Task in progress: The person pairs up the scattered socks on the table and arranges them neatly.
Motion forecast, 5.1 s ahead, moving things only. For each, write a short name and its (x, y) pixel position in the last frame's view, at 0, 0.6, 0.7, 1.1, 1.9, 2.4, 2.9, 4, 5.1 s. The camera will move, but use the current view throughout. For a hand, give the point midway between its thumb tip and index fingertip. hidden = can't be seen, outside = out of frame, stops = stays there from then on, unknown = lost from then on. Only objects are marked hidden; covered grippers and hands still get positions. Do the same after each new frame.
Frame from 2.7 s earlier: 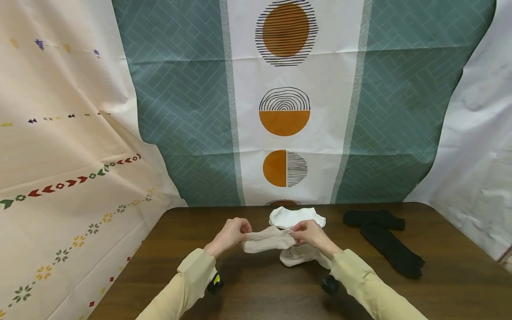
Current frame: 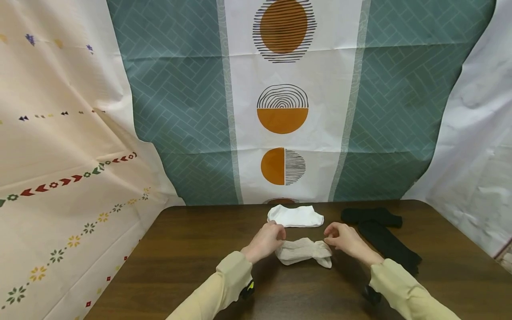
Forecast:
beige ankle sock: (302, 249) (302, 249) (302, 249) (302, 250) (297, 240) (295, 236) stops
beige ankle sock: (306, 258) (306, 258) (306, 258) (302, 259) (298, 249) (295, 243) (295, 241) stops
left hand: (280, 241) (286, 245) (287, 248) (287, 260) (282, 256) (282, 252) (281, 245) (292, 238) (315, 248)
right hand: (324, 240) (315, 244) (314, 247) (313, 256) (309, 247) (307, 241) (307, 239) (342, 230) (366, 241)

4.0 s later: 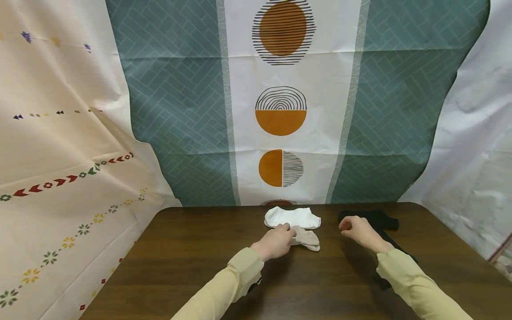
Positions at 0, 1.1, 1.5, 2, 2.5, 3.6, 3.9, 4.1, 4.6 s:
black ankle sock: (390, 242) (390, 242) (390, 242) (390, 242) (390, 242) (378, 249) (377, 246) stops
left hand: (290, 240) (313, 250) (321, 252) (335, 254) (354, 258) (365, 263) (349, 250) (344, 244) (343, 248)
right hand: (339, 232) (363, 243) (358, 250) (368, 246) (381, 249) (375, 252) (384, 246) (388, 246) (396, 254)

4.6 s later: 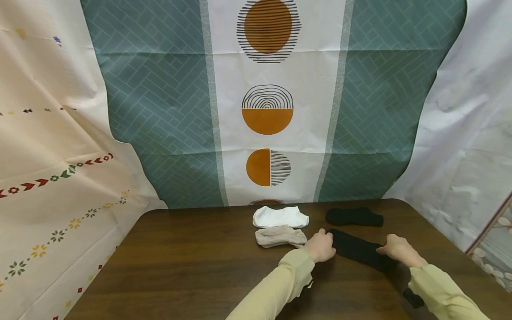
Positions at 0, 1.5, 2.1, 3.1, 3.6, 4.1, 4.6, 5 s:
black ankle sock: (360, 250) (356, 255) (353, 254) (333, 251) (320, 252) (301, 259) (291, 265) (286, 269)
left hand: (331, 246) (323, 248) (321, 245) (298, 243) (281, 244) (265, 252) (255, 260) (249, 264)
right hand: (381, 250) (379, 247) (372, 243) (352, 239) (337, 240) (321, 244) (311, 249) (306, 251)

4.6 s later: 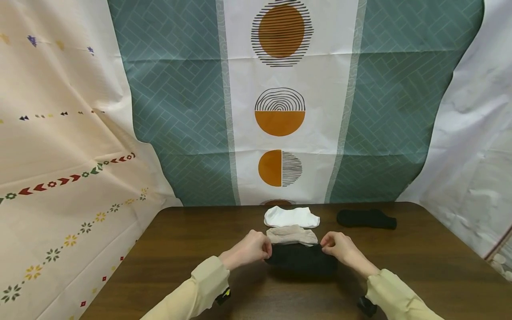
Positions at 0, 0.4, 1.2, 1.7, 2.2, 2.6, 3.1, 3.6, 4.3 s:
black ankle sock: (302, 258) (297, 262) (294, 267) (294, 268) (318, 272) stops
left hand: (266, 256) (261, 260) (259, 268) (260, 268) (274, 247) (294, 238) (313, 234) (326, 234) (332, 235)
right hand: (321, 248) (316, 250) (315, 254) (317, 256) (326, 246) (338, 240) (353, 237) (362, 232) (368, 225)

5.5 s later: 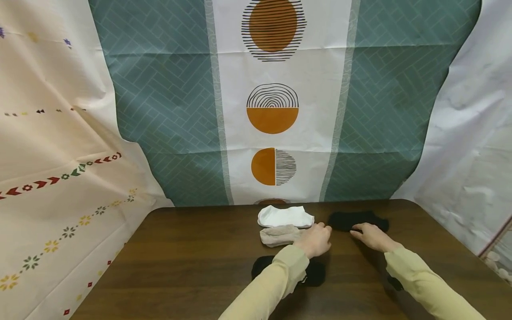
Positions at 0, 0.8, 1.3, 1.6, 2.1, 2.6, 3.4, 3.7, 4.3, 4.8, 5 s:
black ankle sock: (358, 220) (356, 223) (350, 229) (350, 230) (350, 231) (352, 235) (354, 239) (353, 239) (353, 236) (346, 236) (343, 235)
left hand: (327, 240) (335, 241) (334, 245) (330, 237) (328, 242) (324, 233) (325, 236) (324, 235) (321, 234) (314, 234) (309, 233)
right hand: (350, 232) (354, 233) (358, 229) (363, 224) (367, 228) (373, 230) (373, 237) (372, 235) (369, 228) (363, 228) (361, 227)

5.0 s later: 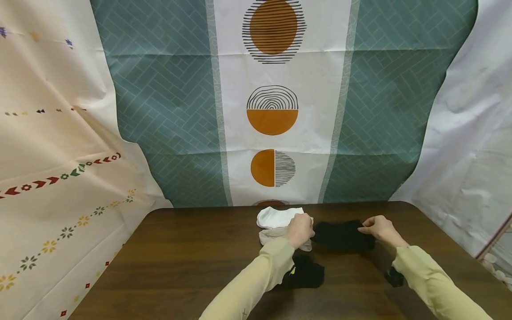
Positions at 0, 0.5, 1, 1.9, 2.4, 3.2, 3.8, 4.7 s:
black ankle sock: (342, 236) (333, 234) (322, 236) (306, 240) (300, 243) (291, 253) (287, 261) (288, 269)
left hand: (308, 234) (299, 231) (289, 232) (271, 236) (265, 239) (255, 246) (250, 258) (254, 263)
right hand: (360, 229) (350, 228) (338, 228) (324, 232) (318, 235) (310, 246) (306, 254) (308, 258)

